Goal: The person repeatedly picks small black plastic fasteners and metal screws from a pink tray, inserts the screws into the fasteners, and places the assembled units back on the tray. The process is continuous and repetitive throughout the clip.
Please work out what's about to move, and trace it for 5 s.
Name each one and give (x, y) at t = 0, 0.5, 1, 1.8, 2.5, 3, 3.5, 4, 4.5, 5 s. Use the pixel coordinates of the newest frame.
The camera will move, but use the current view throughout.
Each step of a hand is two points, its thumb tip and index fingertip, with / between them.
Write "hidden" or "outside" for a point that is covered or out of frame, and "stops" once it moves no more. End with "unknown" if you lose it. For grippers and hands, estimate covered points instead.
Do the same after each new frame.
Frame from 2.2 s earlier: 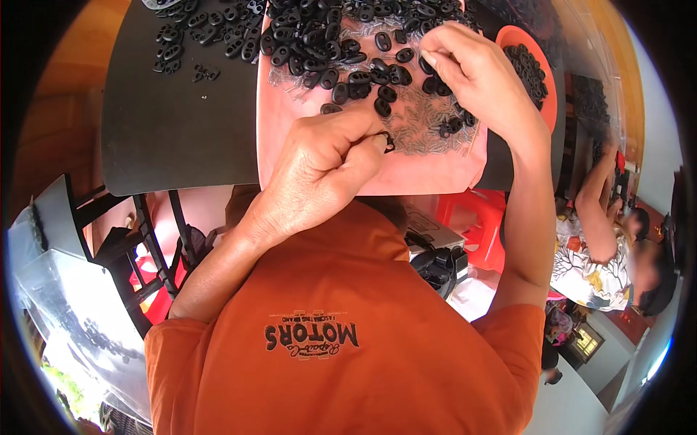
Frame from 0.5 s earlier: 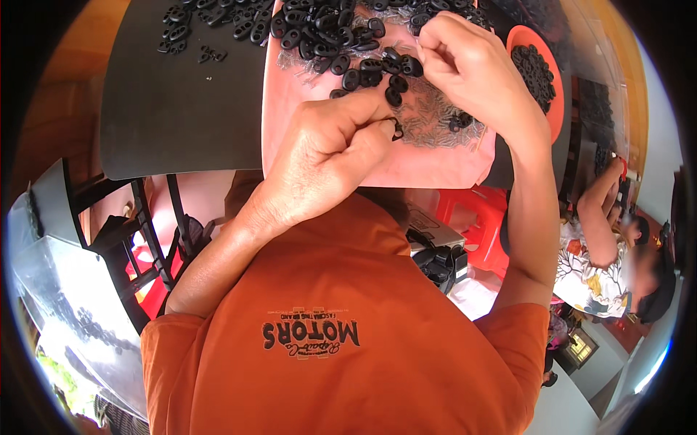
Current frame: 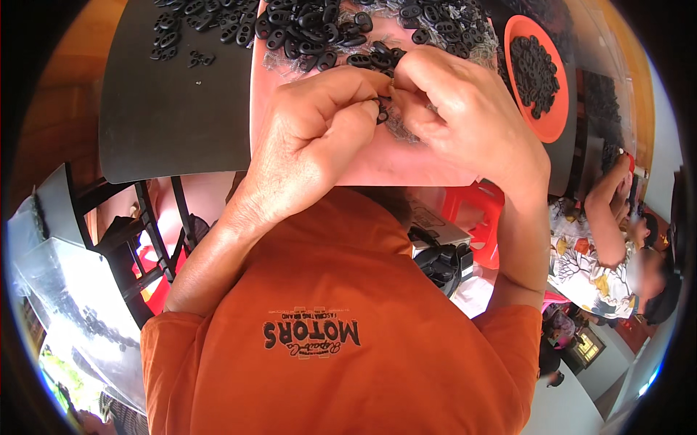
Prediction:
black plastic cord-lock insert: (380, 111) (376, 104) (388, 109) (382, 125) (385, 133) (386, 125) (389, 126) (390, 121) stops
small metal spring: hidden (405, 88) (396, 104) hidden hidden (399, 121) (401, 119) (402, 115) (394, 107) (395, 110)
black oval cord-lock shell: hidden hidden hidden hidden hidden (421, 38) (417, 39) (416, 35) (409, 70) (405, 103)
left hand: (362, 105)/(386, 96) (360, 102)/(394, 98) (374, 104)/(384, 121) (377, 122)/(380, 134) (378, 131)/(373, 144) (373, 121)/(368, 144) (372, 122)/(370, 143) (373, 119)/(372, 138) stops
right hand: (412, 92)/(418, 83) (414, 96)/(417, 87) (403, 98)/(417, 104) (384, 111)/(418, 120) (387, 123)/(402, 127) (433, 36)/(437, 30) (439, 47)/(425, 31) (426, 38)/(437, 38) (411, 61)/(400, 61) (413, 96)/(395, 90)

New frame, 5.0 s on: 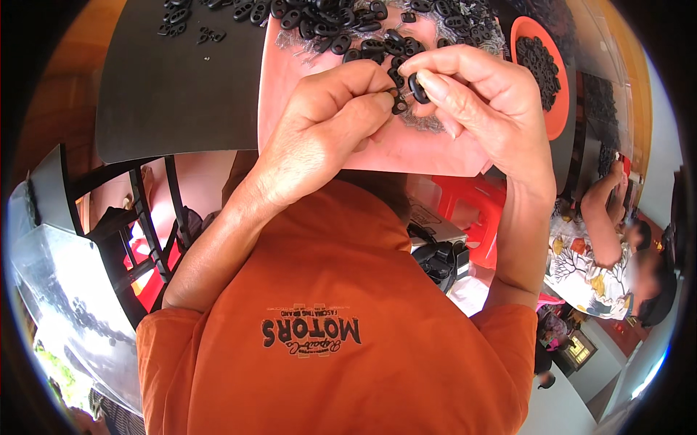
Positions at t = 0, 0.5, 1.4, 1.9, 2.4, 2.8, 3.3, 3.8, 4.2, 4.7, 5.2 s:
black plastic cord-lock insert: (397, 102) (393, 110) (407, 112) (407, 98) (404, 122) (404, 127) (405, 133) hidden hidden hidden hidden
black oval cord-lock shell: (418, 88) (403, 101) (415, 108) (414, 97) (409, 121) (405, 132) (409, 133) (413, 134) (534, 80) hidden hidden
left hand: (387, 99)/(386, 118) (382, 113)/(388, 122) (398, 111)/(389, 134) (390, 100)/(400, 115) (391, 104)/(389, 132) (390, 121)/(395, 137) (390, 118)/(383, 146) (392, 122)/(379, 148) (403, 139)/(383, 159) (403, 150)/(378, 164) (400, 154)/(381, 164)
right hand: (426, 81)/(408, 75) (411, 88)/(393, 56) (419, 99)/(399, 54) (395, 122)/(411, 75) (401, 140)/(417, 97) (382, 153)/(420, 127) (389, 148)/(415, 119) (398, 142)/(424, 135) (532, 87)/(533, 79) (427, 87)/(435, 61) (464, 76)/(466, 68)

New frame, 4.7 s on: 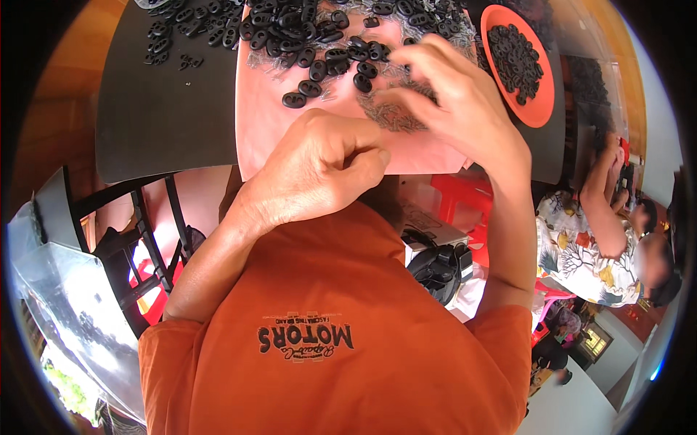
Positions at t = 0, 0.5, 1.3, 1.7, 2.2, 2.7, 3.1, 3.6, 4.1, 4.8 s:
black plastic cord-lock insert: hidden hidden hidden (362, 125) (364, 137) (367, 143) (369, 143) (372, 132) (377, 118) (376, 115)
small metal spring: hidden hidden hidden hidden hidden hidden hidden hidden (387, 91) (376, 99)
left hand: (376, 156)/(351, 172) (373, 160)/(353, 172) (379, 126)/(379, 133) (344, 111)/(352, 140) (358, 148)/(359, 157) (354, 141)/(349, 159) (352, 140)/(349, 159) (357, 132)/(354, 148) (364, 120)/(365, 139) (365, 117)/(373, 126)
right hand: (398, 89)/(403, 62) (434, 73)/(436, 65) (393, 103)/(397, 97) (360, 143)/(383, 119) (369, 141)/(395, 149) (403, 35)/(403, 31) (412, 55)/(404, 45) (422, 46)/(416, 39) (405, 95)/(401, 87) (388, 100)/(384, 93)

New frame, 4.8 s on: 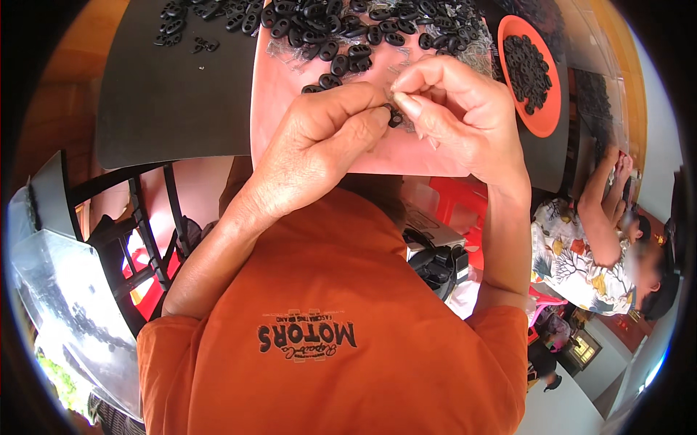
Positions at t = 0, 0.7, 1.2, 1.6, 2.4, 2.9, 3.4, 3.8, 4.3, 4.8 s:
black plastic cord-lock insert: (393, 115) (393, 113) (390, 115) (395, 117) (388, 142) (371, 137) (373, 138) (375, 147) (370, 147) (370, 144)
small metal spring: (394, 99) (399, 106) (400, 108) (400, 111) (400, 136) hidden hidden hidden (382, 140) hidden
left hand: (382, 116)/(389, 125) (384, 121)/(390, 125) (385, 120)/(389, 129) (392, 119)/(390, 134) (375, 147)/(368, 153) (358, 135)/(344, 147) (355, 137)/(350, 150) (350, 145)/(348, 153) stops
right hand: (406, 101)/(403, 94) (405, 98)/(407, 103) (399, 105)/(405, 110) (405, 106)/(411, 112) (398, 113)/(407, 117) (373, 39)/(369, 24) (347, 64)/(321, 46) (388, 57)/(375, 43) (410, 71)/(400, 56) (405, 67)/(399, 56)

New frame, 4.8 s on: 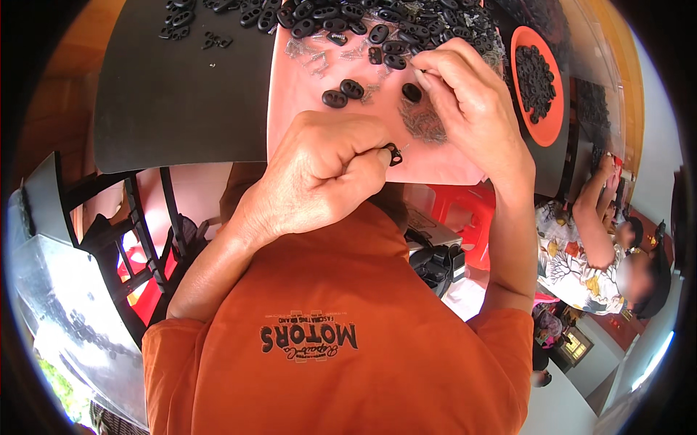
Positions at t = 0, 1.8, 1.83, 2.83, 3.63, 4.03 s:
black plastic cord-lock insert: (393, 154) (402, 135) (403, 135) (395, 119) (398, 142) (395, 151)
black oval cord-lock shell: hidden (421, 124) (417, 125) (401, 118) (403, 142) (400, 151)
left hand: (371, 154)/(374, 161) (389, 141)/(390, 151) (389, 142)/(388, 152) (380, 126)/(386, 145) (386, 130)/(388, 154) (382, 142)/(381, 162)
right hand: (425, 76)/(421, 66) (419, 110)/(429, 127) (417, 111)/(427, 128) (382, 134)/(405, 105) (383, 158)/(405, 117) (379, 176)/(418, 146)

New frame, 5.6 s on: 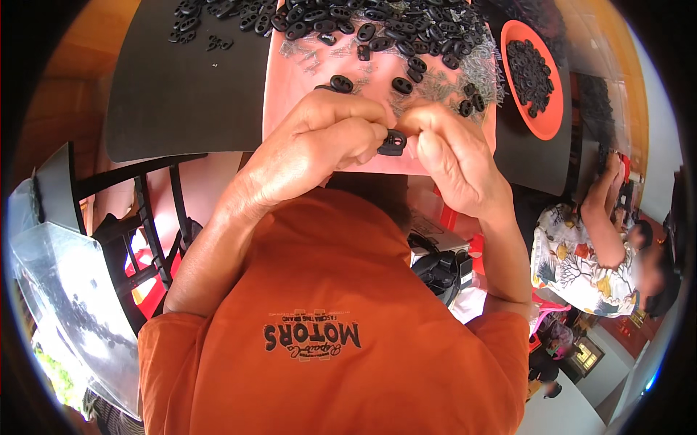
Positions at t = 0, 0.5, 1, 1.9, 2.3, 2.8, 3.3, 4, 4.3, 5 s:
black oval cord-lock shell: (392, 142) (500, 94) hidden hidden hidden hidden hidden hidden hidden hidden
black plastic cord-lock insert: hidden hidden hidden hidden (380, 94) (373, 115) (379, 122) (387, 132) stops
left hand: (382, 135)/(382, 149) (390, 135)/(371, 153) (387, 142)/(365, 159) (383, 151)/(361, 161) (361, 101)/(372, 112) (357, 116)/(364, 132) (362, 131)/(369, 140) (376, 129)/(364, 141) (372, 134)/(361, 141) (371, 131)/(371, 139)
right hand: (407, 141)/(407, 133) (509, 91)/(502, 104) (456, 70)/(454, 62) (386, 63)/(396, 58) (400, 98)/(400, 90) (365, 130)/(389, 117) (374, 123)/(398, 127) (419, 64)/(417, 50) (419, 75)/(416, 60) (409, 72)/(410, 61)

